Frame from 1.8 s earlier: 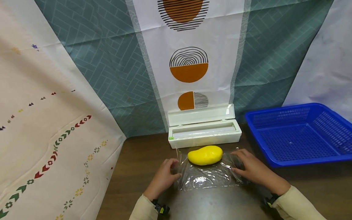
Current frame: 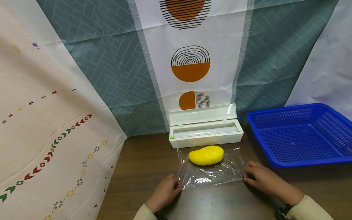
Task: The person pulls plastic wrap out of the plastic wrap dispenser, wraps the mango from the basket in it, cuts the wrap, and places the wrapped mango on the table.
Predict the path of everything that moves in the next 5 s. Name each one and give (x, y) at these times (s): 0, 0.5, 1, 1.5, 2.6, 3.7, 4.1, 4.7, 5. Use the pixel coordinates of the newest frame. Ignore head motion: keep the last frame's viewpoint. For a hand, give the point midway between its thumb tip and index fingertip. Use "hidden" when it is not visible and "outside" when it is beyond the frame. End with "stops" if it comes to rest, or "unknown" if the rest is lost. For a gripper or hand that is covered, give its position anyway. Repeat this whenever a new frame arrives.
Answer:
clear plastic wrap sheet: (211, 169) (210, 166) (210, 163) (209, 158) (208, 155) stops
left hand: (178, 190) (178, 181) (176, 173) (174, 165) (174, 153) (174, 150) (194, 153) (204, 156) (205, 156)
right hand: (243, 180) (241, 172) (240, 165) (240, 159) (236, 150) stops

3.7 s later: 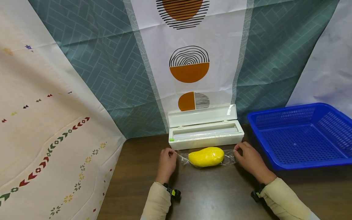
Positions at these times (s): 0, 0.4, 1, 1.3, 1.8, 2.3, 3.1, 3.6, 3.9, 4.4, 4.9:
left hand: (173, 153) (194, 155) (204, 159) (205, 158) (205, 157) (203, 156) (202, 156) stops
right hand: (234, 151) (233, 151) (234, 151) (234, 151) (231, 145) (211, 155) stops

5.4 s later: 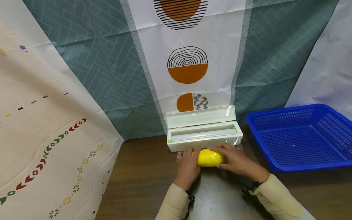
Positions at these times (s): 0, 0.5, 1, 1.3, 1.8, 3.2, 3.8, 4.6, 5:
yellow mango: (207, 158) (207, 158) (208, 158) (208, 158) (208, 155) (209, 143) (209, 136) (207, 131) (207, 130)
clear plastic wrap sheet: (208, 154) (209, 154) (209, 153) (208, 151) (208, 151) (209, 141) (209, 136) (207, 131) (207, 130)
left hand: (197, 157) (198, 159) (198, 160) (197, 159) (196, 156) (195, 143) (195, 136) (194, 131) (194, 130)
right hand: (212, 158) (209, 158) (212, 156) (212, 157) (213, 154) (214, 143) (214, 136) (213, 131) (213, 130)

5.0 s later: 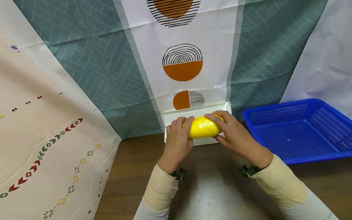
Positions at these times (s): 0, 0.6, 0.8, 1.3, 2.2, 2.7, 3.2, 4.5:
yellow mango: (203, 127) (203, 126) (203, 125) (203, 124) (205, 123) (205, 123) (208, 127) (211, 164)
clear plastic wrap sheet: (203, 127) (203, 126) (203, 125) (203, 124) (205, 124) (205, 124) (208, 128) (207, 151)
left hand: (190, 128) (189, 125) (190, 124) (190, 124) (189, 122) (190, 122) (189, 126) (195, 162)
right hand: (209, 127) (209, 125) (209, 124) (210, 124) (212, 122) (213, 123) (215, 128) (220, 165)

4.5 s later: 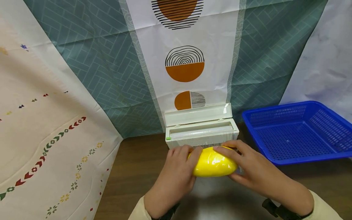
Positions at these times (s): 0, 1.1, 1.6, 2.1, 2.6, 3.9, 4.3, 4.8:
yellow mango: (212, 161) (214, 182) (214, 183) (212, 184) (210, 184) (208, 181) (207, 178) (207, 177)
clear plastic wrap sheet: (208, 149) (207, 158) (207, 159) (207, 160) (207, 159) (206, 155) stops
left hand: (196, 160) (200, 183) (201, 185) (201, 188) (199, 188) (205, 180) (203, 174) (203, 174)
right hand: (221, 162) (220, 182) (220, 182) (212, 184) (206, 186) (206, 182) (205, 177) (206, 175)

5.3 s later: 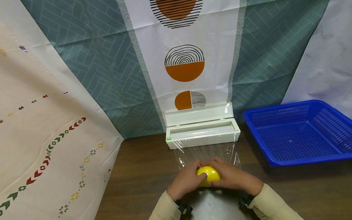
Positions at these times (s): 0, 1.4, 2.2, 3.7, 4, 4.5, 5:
yellow mango: (208, 176) (208, 171) (208, 168) (206, 163) (207, 162) (207, 160) (207, 157)
clear plastic wrap sheet: (207, 153) (207, 153) (207, 152) (206, 149) (207, 148) stops
left hand: (204, 173) (200, 167) (204, 165) (204, 162) (205, 161) (205, 160) (202, 158)
right hand: (205, 175) (210, 166) (212, 165) (207, 164) (207, 163) (207, 160) (207, 158)

